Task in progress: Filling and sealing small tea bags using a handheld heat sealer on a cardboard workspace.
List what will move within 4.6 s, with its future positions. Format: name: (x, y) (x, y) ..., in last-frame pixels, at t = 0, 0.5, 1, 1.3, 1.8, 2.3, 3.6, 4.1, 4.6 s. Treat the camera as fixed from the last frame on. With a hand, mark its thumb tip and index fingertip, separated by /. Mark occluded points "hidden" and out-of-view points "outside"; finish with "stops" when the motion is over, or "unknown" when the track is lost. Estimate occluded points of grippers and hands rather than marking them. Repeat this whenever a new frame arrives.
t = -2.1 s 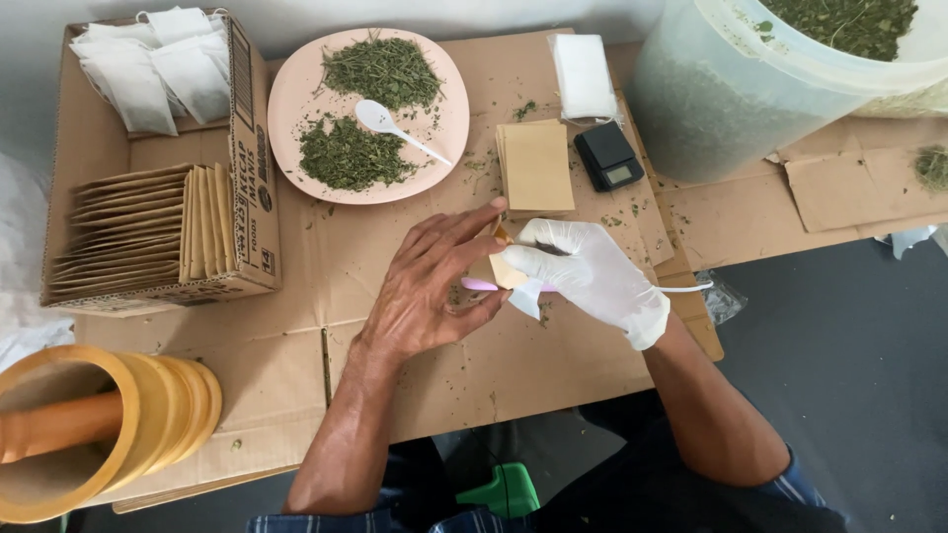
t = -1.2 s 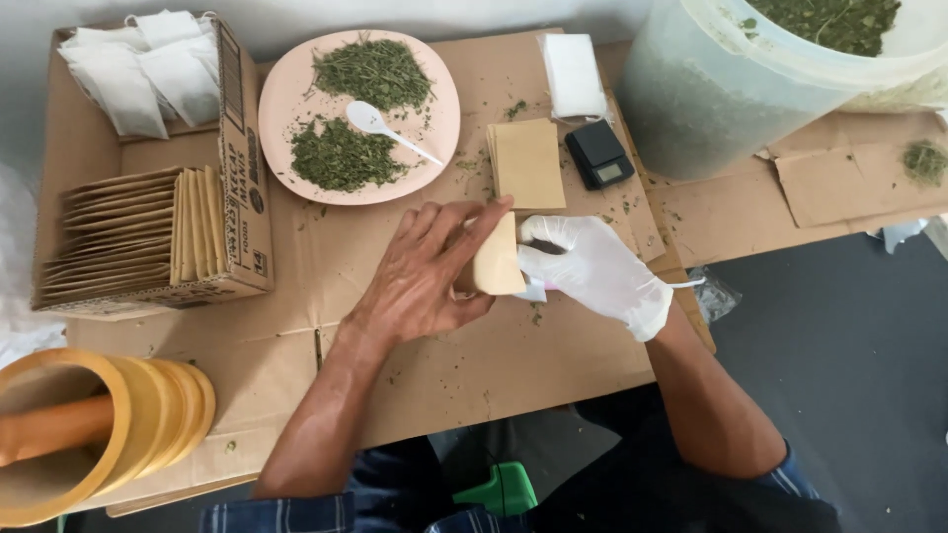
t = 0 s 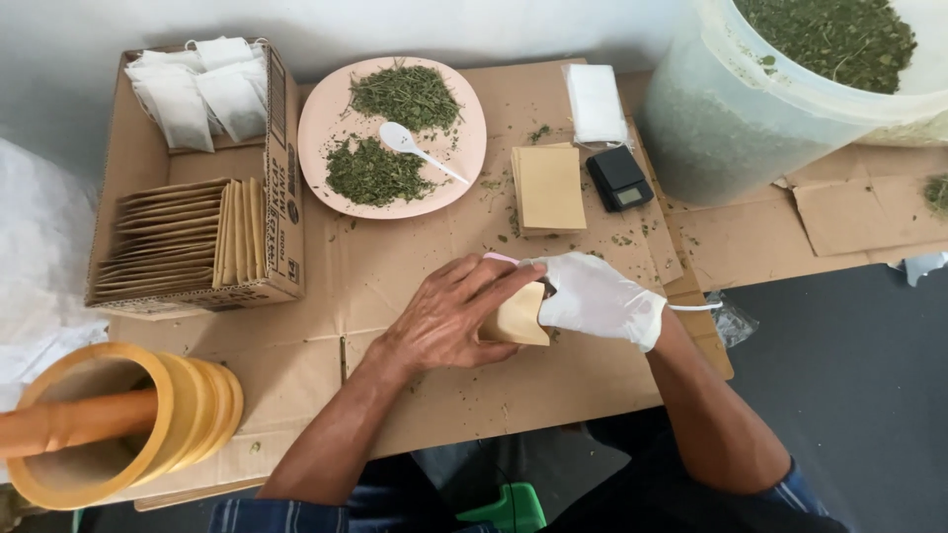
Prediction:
kraft paper pouch: (517, 315) (518, 316) (518, 317) (515, 318) (510, 310) (484, 283) (486, 269) stops
white filled tea bag: hidden hidden hidden hidden hidden (556, 239) (513, 226) (507, 233) (513, 237)
left hand: (517, 345)/(540, 273) (525, 345)/(536, 279) (530, 344)/(535, 281) (530, 343)/(529, 283) (529, 342)/(530, 271) (508, 314)/(489, 234) (513, 302)/(472, 211) (514, 297)/(471, 212) (503, 289)/(470, 217)
right hand: (523, 310)/(532, 299) (522, 295)/(509, 276) (525, 294)/(491, 266) (519, 294)/(492, 275) (514, 308)/(494, 258) (565, 235)/(556, 197) (517, 241)/(516, 218) (514, 248)/(528, 185) (511, 266)/(519, 233)

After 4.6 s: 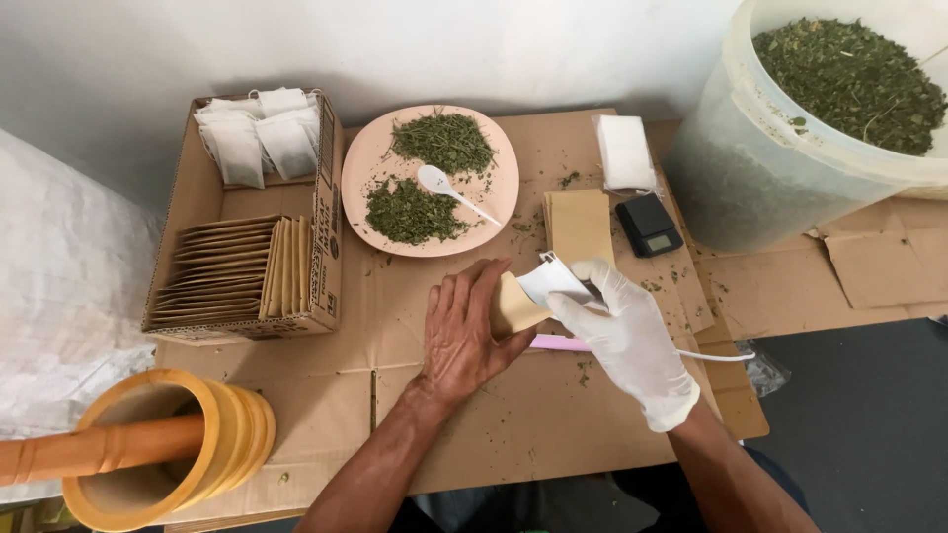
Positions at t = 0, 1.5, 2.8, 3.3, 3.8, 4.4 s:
kraft paper pouch: (515, 305) (521, 312) (534, 331) (532, 297) (549, 303) (550, 313)
white filled tea bag: (550, 283) (544, 304) hidden hidden hidden hidden
left hand: (533, 330)/(505, 259) (537, 329)/(520, 265) (543, 345)/(546, 297) (525, 333)/(461, 232) (506, 305)/(514, 272) (516, 334)/(521, 296)
right hand: (544, 308)/(552, 277) (528, 318)/(525, 293) (513, 355)/(502, 339) (543, 321)/(515, 301) (529, 336)/(500, 305) (554, 343)/(525, 315)

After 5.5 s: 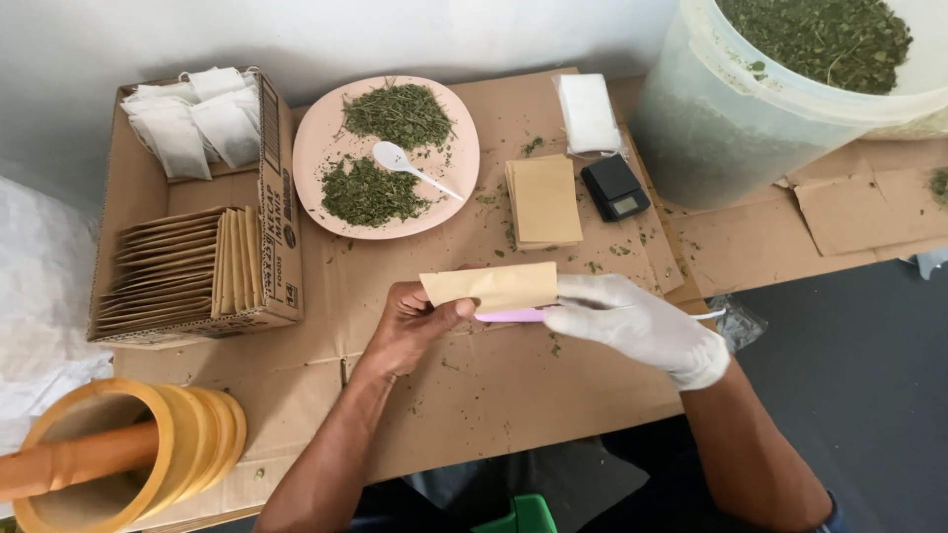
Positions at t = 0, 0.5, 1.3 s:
kraft paper pouch: (492, 287) (462, 278) (453, 266)
left hand: (471, 313)/(477, 288) (445, 296)/(446, 266) (434, 292)/(433, 264)
right hand: (536, 315)/(500, 287) (554, 304)/(559, 265) (526, 295)/(544, 253)

